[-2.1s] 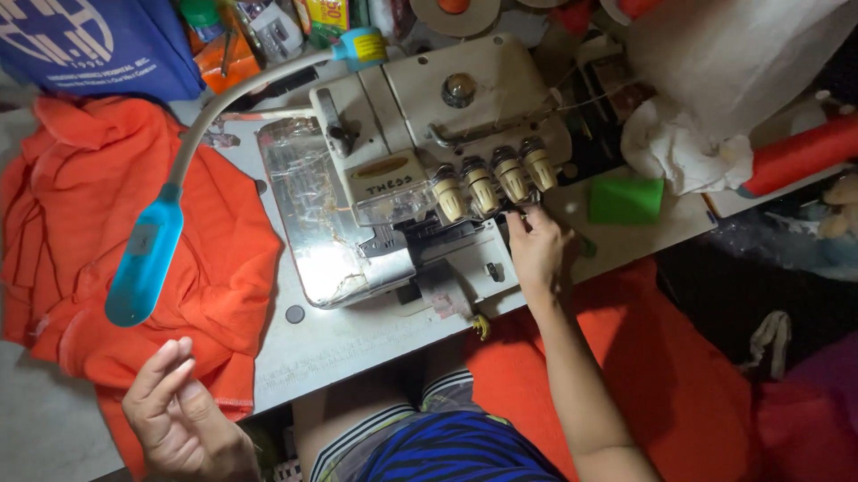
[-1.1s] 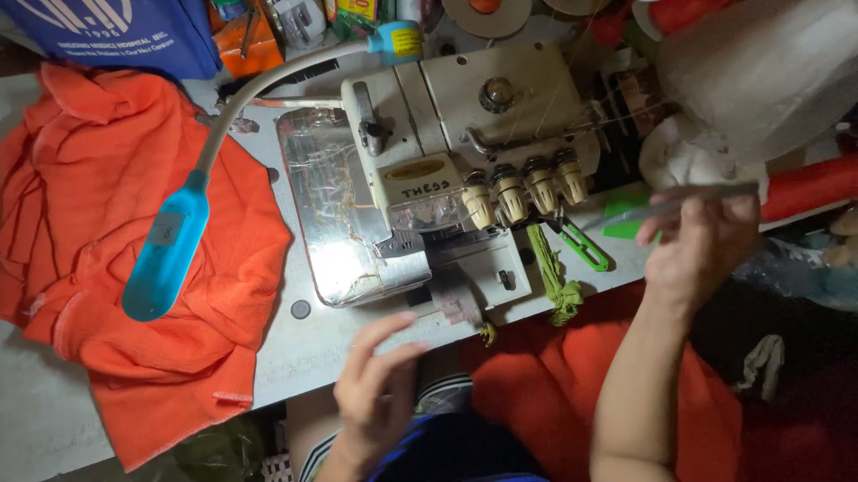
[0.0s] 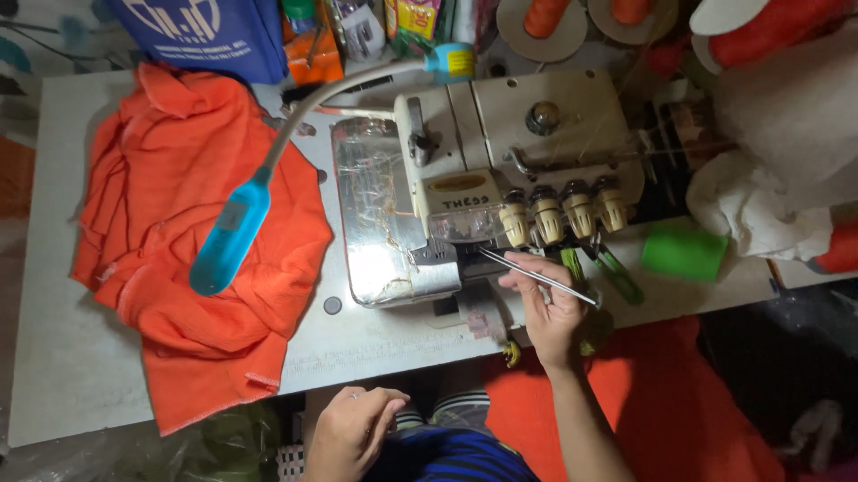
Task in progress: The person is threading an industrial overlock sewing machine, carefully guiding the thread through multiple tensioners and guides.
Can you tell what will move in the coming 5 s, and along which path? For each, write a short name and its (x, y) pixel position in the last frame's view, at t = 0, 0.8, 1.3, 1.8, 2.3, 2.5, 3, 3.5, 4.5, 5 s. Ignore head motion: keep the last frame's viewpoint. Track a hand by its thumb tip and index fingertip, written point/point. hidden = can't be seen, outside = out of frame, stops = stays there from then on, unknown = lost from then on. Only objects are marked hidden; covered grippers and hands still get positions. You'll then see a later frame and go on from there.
metal tweezers: (539, 277) (520, 279) (521, 285) (548, 263) (490, 276) (472, 257) (541, 322) (658, 431) (533, 331) (537, 328)
orange thread strand: hidden hidden hidden hidden hidden hidden hidden (534, 378) (497, 305) (539, 432)
left hand: (398, 403)/(408, 402) (410, 403)/(414, 395) (418, 404)/(422, 397) (461, 297)/(456, 278) (381, 337)/(385, 332) (370, 342)/(373, 335) (378, 349)/(383, 346) (513, 369)/(516, 340) (527, 455)/(519, 456) (494, 380)/(499, 376)
right hand: (517, 277)/(519, 265) (493, 276)/(492, 266) (494, 278)/(496, 270) (534, 268)/(537, 266) (480, 260)/(481, 255) (476, 254)/(474, 260) (489, 262)/(484, 267) (586, 441)/(589, 438) (502, 332)/(477, 325) (648, 433)/(681, 411)

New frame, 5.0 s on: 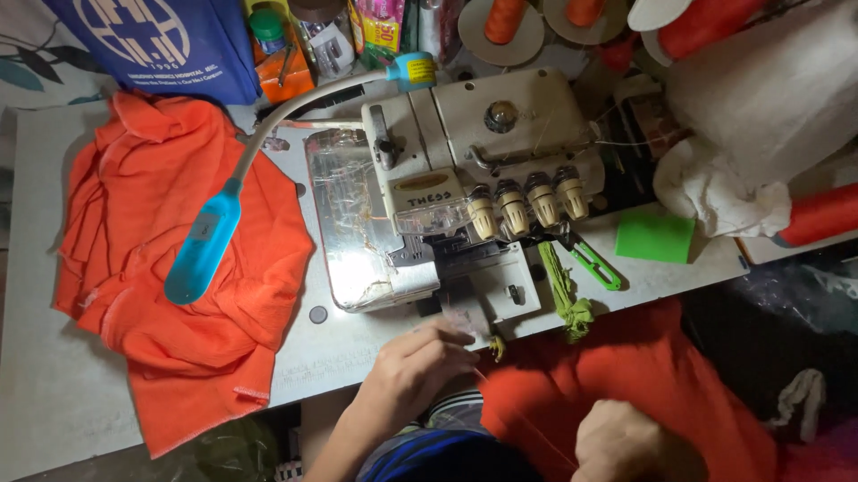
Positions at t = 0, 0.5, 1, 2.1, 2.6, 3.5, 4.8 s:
metal tweezers: (514, 318) (517, 315) (626, 427) (531, 352) (521, 361) (597, 368) (547, 349)
orange thread strand: (520, 416) (460, 376) (487, 365) (470, 359) (462, 361) (478, 348) (470, 321)
right hand: (626, 410)/(655, 386) (482, 323)/(459, 320) (578, 417)/(557, 414) (504, 336)/(484, 377) (473, 355)/(481, 374) (633, 343)/(536, 324) (514, 341)/(524, 335)

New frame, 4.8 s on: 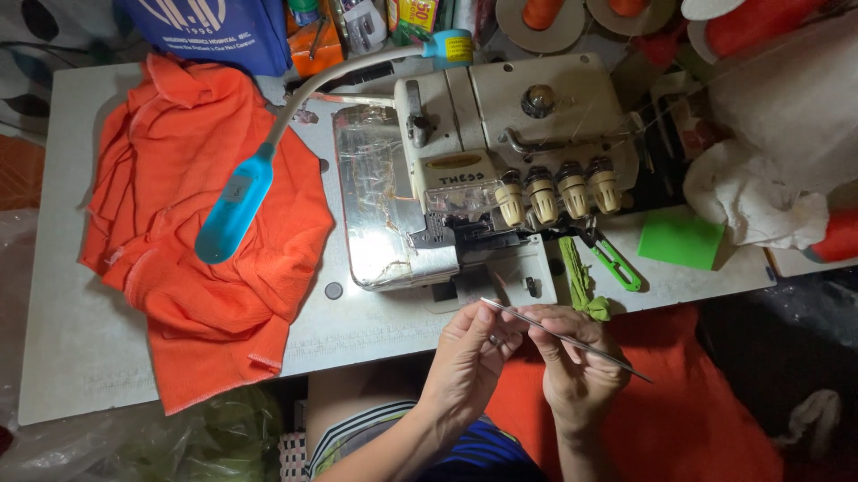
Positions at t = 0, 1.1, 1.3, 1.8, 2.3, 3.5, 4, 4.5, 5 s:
metal tweezers: (568, 340) (532, 299) (523, 300) (524, 311) (554, 272) (529, 255) stops
blue gooseneck lamp: (236, 206) (375, 72) (561, 57) (616, 123) (621, 116) (607, 114) stops
left hand: (487, 308)/(499, 312) (321, 357)/(271, 89) (438, 393)/(403, 92) (617, 426)/(621, 156) (584, 388)/(623, 157) (415, 409)/(482, 148) (391, 446)/(469, 156) outside/(464, 167) outside/(420, 182)
right hand: (535, 330)/(546, 325) (509, 273)/(502, 274) (511, 278)/(495, 277) (508, 274)/(501, 280) (517, 260)/(528, 262) (491, 244)/(507, 243) stops

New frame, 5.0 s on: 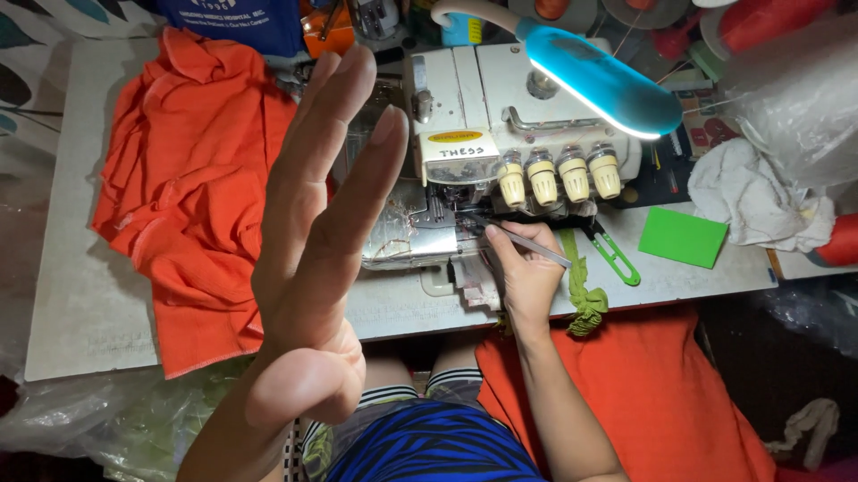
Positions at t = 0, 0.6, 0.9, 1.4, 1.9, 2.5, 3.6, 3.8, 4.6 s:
metal tweezers: (523, 242) (534, 260) (521, 251) (537, 251) (537, 274) (538, 288) (526, 253) stops
left hand: (260, 401)/(407, 129) (384, 322)/(414, 261) (384, 294)/(393, 283) (404, 298)/(414, 288) (461, 263)/(466, 254) (453, 257)/(459, 259) (365, 254)/(370, 233) (436, 311)/(449, 301) (461, 285)/(464, 248)
right hand: (491, 229)/(504, 227) (503, 249)/(513, 243) (491, 241)/(500, 237) (508, 240)/(519, 236) (517, 272)/(530, 268) (509, 279)/(525, 282) (497, 236)/(511, 244) (495, 234)/(509, 240) (493, 232)/(508, 234)

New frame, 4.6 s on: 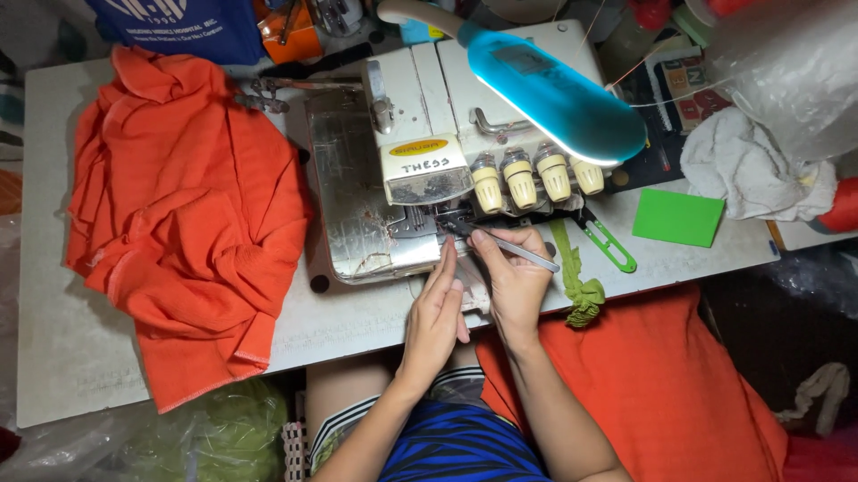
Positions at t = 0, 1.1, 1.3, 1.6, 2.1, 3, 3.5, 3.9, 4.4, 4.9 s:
metal tweezers: (509, 246) (533, 272) (561, 323) (614, 337) hidden hidden (621, 299) (468, 271) (489, 270) (488, 258)
orange thread strand: hidden hidden (466, 319) (489, 376) (480, 353) (471, 351) (468, 340) (458, 347) stops
left hand: (449, 288)/(450, 248) (463, 309)/(459, 269) (457, 320)/(439, 283) (483, 362)/(488, 354) (517, 416)/(522, 421) (516, 431)/(517, 434) (524, 456)/(526, 461) (513, 453)/(512, 455) stops
right hand: (477, 231)/(493, 231) (496, 257)/(509, 259) (528, 325)/(553, 324) (613, 339)/(617, 327) (613, 159)/(602, 120) (597, 93)/(614, 116) (615, 291)/(597, 282) (459, 258)/(443, 255) (481, 264)/(469, 257) (478, 240)/(471, 242)

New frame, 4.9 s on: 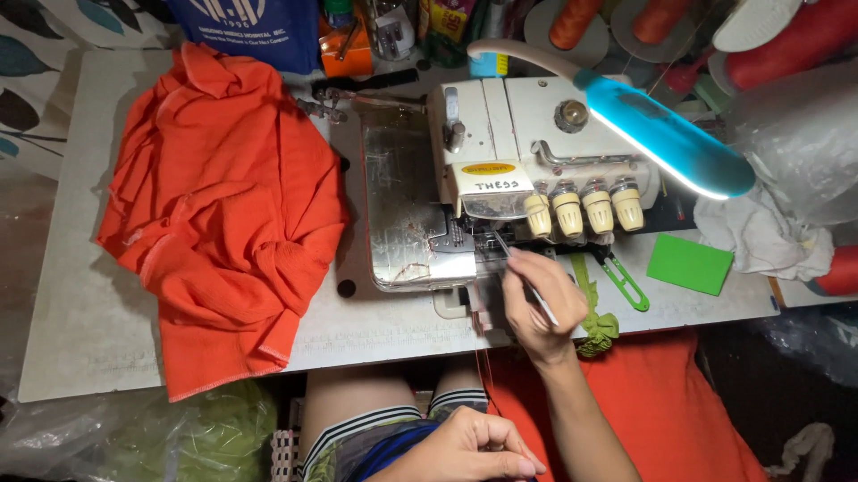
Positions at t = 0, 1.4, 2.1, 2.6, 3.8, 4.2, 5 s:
metal tweezers: (527, 280) (520, 293) (520, 291) (523, 290) (618, 338) (509, 301) (532, 330)
orange thread strand: (483, 366) (478, 367) (477, 368) (478, 367) (467, 378) (506, 400) (512, 398)
left hand: (533, 469)/(532, 470) (540, 472)/(540, 473) (537, 472)/(541, 471) (538, 474)/(541, 471) outside outside (524, 467)/(516, 470)
right hand: (518, 262)/(513, 263) (502, 271)/(497, 267) (507, 270)/(503, 270) (508, 274)/(507, 274) (600, 337)/(619, 329) (467, 300)/(467, 282) (502, 332)/(486, 321)

